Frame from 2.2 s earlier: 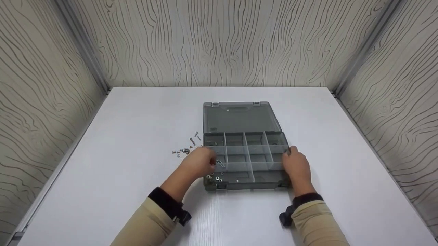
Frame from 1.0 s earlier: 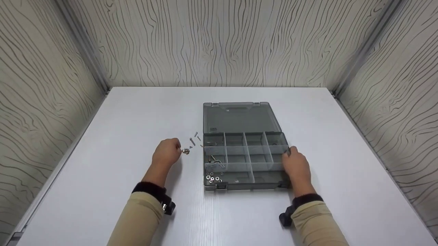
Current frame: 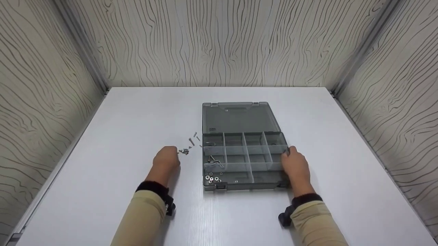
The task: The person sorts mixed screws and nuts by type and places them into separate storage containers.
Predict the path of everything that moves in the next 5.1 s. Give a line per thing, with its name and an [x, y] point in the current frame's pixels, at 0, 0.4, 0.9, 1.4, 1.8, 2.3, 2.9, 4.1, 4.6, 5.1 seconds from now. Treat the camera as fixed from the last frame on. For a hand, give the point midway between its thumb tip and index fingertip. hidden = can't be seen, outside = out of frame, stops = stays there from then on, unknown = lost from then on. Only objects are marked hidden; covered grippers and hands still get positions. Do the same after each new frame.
small silver hex nut: [177, 155] [178, 153] [202, 151] [219, 171] hidden hidden hidden hidden hidden hidden
short silver screw: [173, 152] [173, 152] [173, 152] [173, 152] [173, 152] [173, 152] [173, 151] [205, 149] [209, 153] hidden
left hand: [181, 165] [184, 163] [207, 162] [221, 181] [219, 176] [191, 157] [177, 157] [210, 161] [212, 164] [198, 157]

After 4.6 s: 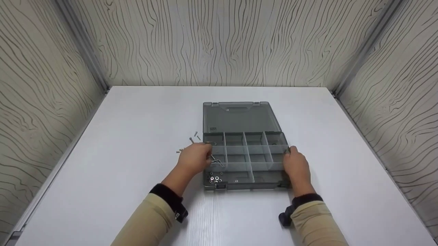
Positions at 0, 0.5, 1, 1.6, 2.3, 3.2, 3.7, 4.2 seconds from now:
small thin screw: [178, 152] [178, 152] [178, 152] [177, 151] [178, 149] [200, 144] [210, 150] hidden
left hand: [212, 164] [198, 156] [182, 157] [182, 159] [183, 157] [206, 156] [214, 162] [194, 151]

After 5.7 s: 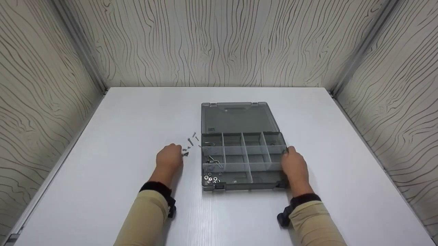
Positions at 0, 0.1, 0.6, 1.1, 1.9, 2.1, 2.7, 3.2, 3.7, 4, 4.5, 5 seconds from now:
short silver screw: [179, 150] [179, 150] [195, 143] [212, 151] hidden hidden hidden hidden hidden hidden hidden hidden
silver screw: [183, 152] [183, 152] [183, 152] [183, 152] [183, 152] [183, 152] [183, 150] [186, 144] [201, 147] [203, 150] hidden hidden
left hand: [184, 161] [184, 160] [200, 154] [216, 162] [194, 152] [189, 157] [187, 160] [191, 155] [207, 159] [208, 162] [193, 156] [188, 161]

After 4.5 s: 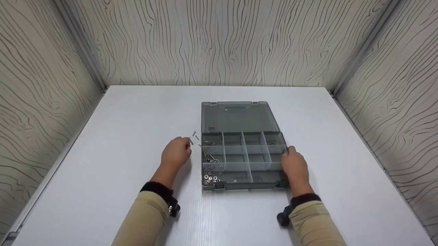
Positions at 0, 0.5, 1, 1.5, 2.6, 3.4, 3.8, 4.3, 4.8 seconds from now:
silver screw: [186, 154] [186, 154] [186, 151] [187, 148] [208, 146] hidden hidden hidden hidden
small dark screw: [185, 149] [185, 149] [185, 149] [185, 149] [185, 149] [185, 149] [184, 149] [190, 142] [203, 136]
left hand: [193, 155] [188, 160] [192, 159] [192, 156] [212, 158] [188, 160] [189, 157] [195, 153] [210, 147]

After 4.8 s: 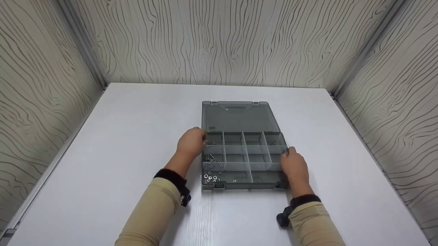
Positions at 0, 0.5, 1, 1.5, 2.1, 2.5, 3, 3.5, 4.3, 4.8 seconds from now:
small silver screw: hidden hidden hidden [181, 144] [182, 144] [187, 142] [203, 140] [207, 148] hidden hidden
left hand: [210, 146] [211, 147] [186, 145] [184, 151] [188, 151] [192, 153] [209, 152] [211, 158] [191, 153] [190, 152]

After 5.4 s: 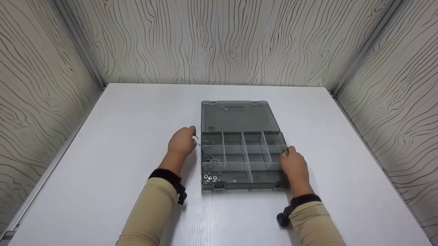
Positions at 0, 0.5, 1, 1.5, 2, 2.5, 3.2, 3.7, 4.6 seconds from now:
short dark screw: [194, 133] [208, 140] hidden hidden hidden hidden hidden hidden hidden
left hand: [198, 145] [213, 147] [194, 146] [194, 151] [195, 151] [196, 152] [194, 151] [190, 151] [190, 152]

